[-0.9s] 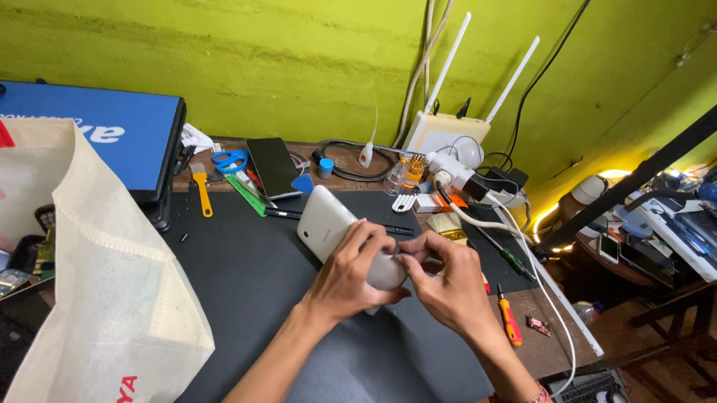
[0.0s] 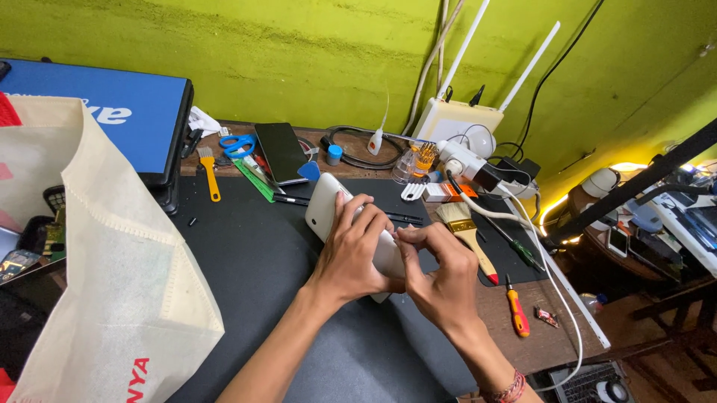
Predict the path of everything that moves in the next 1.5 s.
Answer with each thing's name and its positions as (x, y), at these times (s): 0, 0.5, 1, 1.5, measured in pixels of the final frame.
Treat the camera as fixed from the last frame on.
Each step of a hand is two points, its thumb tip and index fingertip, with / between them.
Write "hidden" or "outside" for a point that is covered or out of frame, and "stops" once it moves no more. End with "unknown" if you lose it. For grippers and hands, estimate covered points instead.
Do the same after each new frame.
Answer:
right hand: (405, 241)/(402, 240) (400, 242)/(409, 241) (395, 230)/(399, 228) (410, 245)/(411, 237)

